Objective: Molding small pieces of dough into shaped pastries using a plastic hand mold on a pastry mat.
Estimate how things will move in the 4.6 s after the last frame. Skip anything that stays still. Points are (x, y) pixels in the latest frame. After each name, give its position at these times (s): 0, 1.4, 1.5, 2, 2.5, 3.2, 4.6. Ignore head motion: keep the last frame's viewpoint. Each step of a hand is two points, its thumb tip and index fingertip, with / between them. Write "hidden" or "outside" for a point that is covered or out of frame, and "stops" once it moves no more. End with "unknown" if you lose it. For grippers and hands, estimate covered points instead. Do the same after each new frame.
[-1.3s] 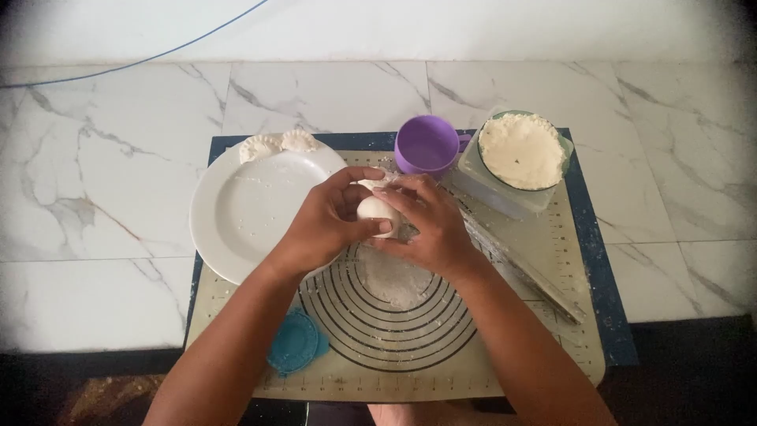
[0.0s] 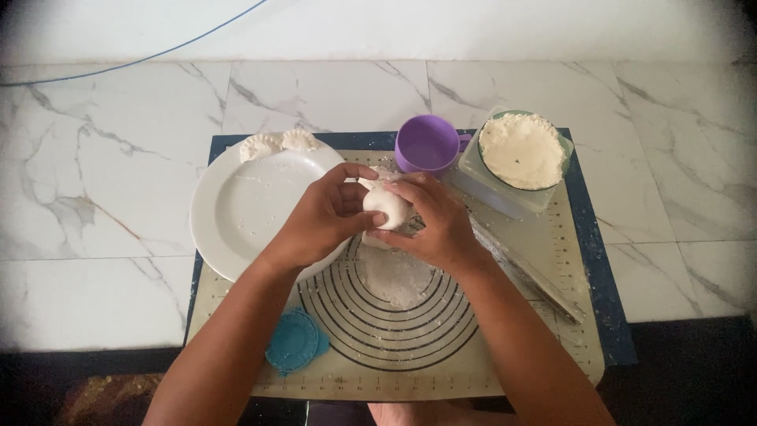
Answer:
left hand: (383, 220)/(378, 172) (389, 226)/(380, 161) (388, 226)/(380, 163) (386, 234)/(382, 170) (384, 237)/(377, 165) (387, 229)/(382, 161) (385, 238)/(379, 166)
right hand: (375, 226)/(387, 188) (376, 219)/(395, 179) (372, 227)/(391, 170) (370, 230)/(391, 185) (372, 230)/(390, 181) (370, 240)/(385, 176) (369, 230)/(384, 190)

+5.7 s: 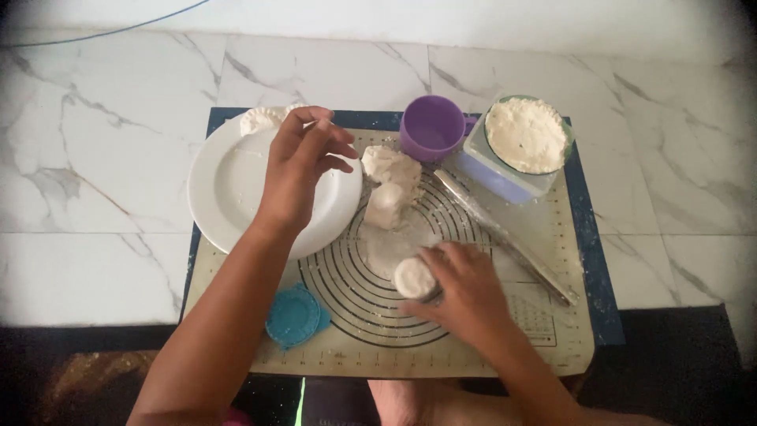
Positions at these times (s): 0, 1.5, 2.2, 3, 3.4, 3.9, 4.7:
metal rolling pin: (505, 238) (458, 268) (431, 240) (435, 231) (419, 254) (417, 256) (433, 269)
blue plastic pastry mold: (295, 316) (264, 298) (256, 296) stops
left hand: (321, 121)/(330, 113) (284, 311)/(285, 289) (310, 283)/(302, 267) (314, 287)/(308, 267) (396, 286)/(388, 225) (411, 310)/(400, 228) (403, 332)/(391, 262)
right hand: (399, 308)/(418, 249) (497, 294)/(486, 280) (476, 273)/(460, 255) (478, 255)/(461, 236) (471, 270)/(452, 249) (464, 272)/(456, 254) (455, 261)/(452, 225)

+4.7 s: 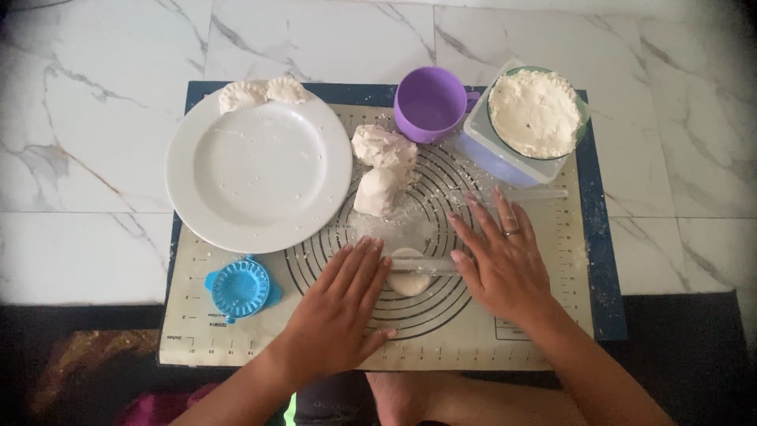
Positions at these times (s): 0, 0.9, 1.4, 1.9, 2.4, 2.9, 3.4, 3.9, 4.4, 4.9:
small round dough piece: (408, 272) (413, 275) (419, 284) (400, 259) (400, 259) (400, 259) (400, 259) (400, 259) (400, 260) (425, 265)
metal rolling pin: (431, 265) (429, 311) (422, 317) (424, 309) (413, 228) (417, 235) (425, 249) (430, 269) (432, 301) (432, 305)
left hand: (397, 329)/(385, 255) (405, 274)/(413, 242) (406, 281)/(411, 265) (345, 265)/(378, 243) (370, 236)/(377, 218) (367, 247)/(369, 227) (382, 300)/(374, 244) (384, 348)/(383, 288) (392, 254)/(386, 237) (404, 274)/(422, 255)
right hand: (456, 252)/(454, 213) (457, 312)/(467, 292) (456, 317)/(465, 297) (463, 314)/(456, 286) (451, 240)/(451, 223) (438, 234)/(431, 205) (434, 264)/(433, 221) (444, 299)/(440, 255) (456, 305)/(449, 296) (458, 309)/(446, 298)

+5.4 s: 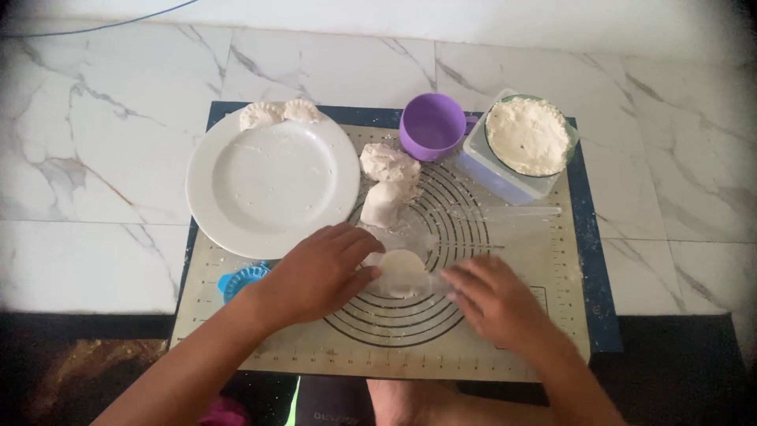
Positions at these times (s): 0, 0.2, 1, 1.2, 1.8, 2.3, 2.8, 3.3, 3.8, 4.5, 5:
metal rolling pin: (416, 285) (415, 249) (414, 258) (416, 264) (425, 282) (428, 307) (430, 309) (429, 310) (426, 312) (421, 249) (428, 259)
left hand: (373, 275)/(379, 253) (372, 257)/(375, 243) (381, 281)/(374, 249) (383, 304)/(376, 253) (381, 349)/(386, 294) (381, 272)/(379, 243) (394, 266)/(385, 247) (397, 281)/(396, 261) (377, 277)/(400, 268) (382, 260)/(382, 242) (388, 289)/(394, 249)
right hand: (453, 293)/(442, 270) (446, 259)/(440, 245) (432, 240)/(425, 213) (437, 256)/(428, 221) (440, 292)/(435, 259) (447, 312)/(446, 299) (448, 316)/(444, 303) (446, 319)/(443, 303) (439, 320)/(440, 307) (442, 260)/(440, 242) (432, 259)/(425, 226)

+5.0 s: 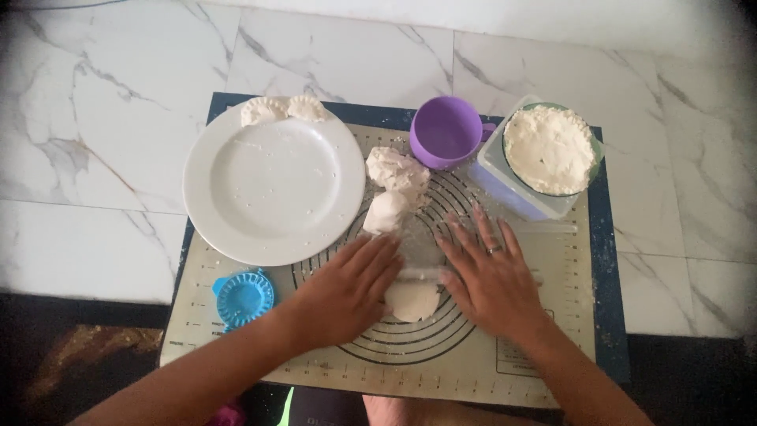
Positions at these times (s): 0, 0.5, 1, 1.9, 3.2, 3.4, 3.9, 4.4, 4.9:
small round dough piece: (413, 296) (413, 296) (413, 296) (409, 297) (428, 285) stops
metal rolling pin: (438, 275) (440, 304) (436, 316) (442, 332) (444, 340) (437, 281) (444, 258) (457, 276) (454, 305)
left hand: (393, 305)/(402, 261) (389, 371)/(401, 305) (374, 392)/(394, 335) (403, 284)/(404, 269) (367, 312)/(388, 292) (400, 296)/(402, 262) (429, 285)/(430, 236) (435, 310)/(445, 252) (426, 380)/(433, 306)
right hand: (442, 273)/(436, 236) (445, 337)/(445, 281) (447, 354)/(444, 300) (454, 347)/(446, 330) (470, 353)/(454, 331) (475, 291)/(460, 273) (469, 268)/(461, 248) (463, 268)/(455, 237) (457, 327)/(458, 283)

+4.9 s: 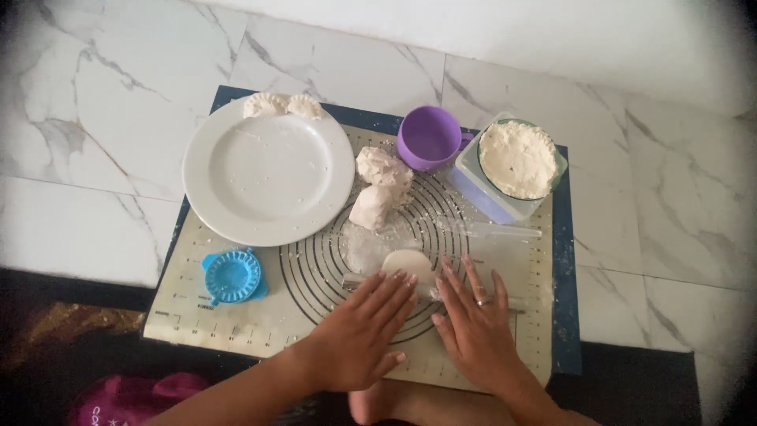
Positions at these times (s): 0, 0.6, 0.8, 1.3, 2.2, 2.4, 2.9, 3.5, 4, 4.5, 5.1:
metal rolling pin: (433, 293) (427, 318) (430, 317) (431, 317) stops
left hand: (404, 359)/(414, 292) (397, 271)/(389, 261) (407, 264)/(394, 249) (412, 266)/(400, 258) (417, 271)/(426, 257) (416, 274)/(421, 260) (414, 282)/(421, 265) (415, 285)/(426, 265) (426, 290)/(435, 265) (425, 293)/(433, 269) (419, 297)/(433, 279)
right hand: (435, 316)/(438, 276) (438, 328)/(435, 311) (440, 328)/(435, 311) stops

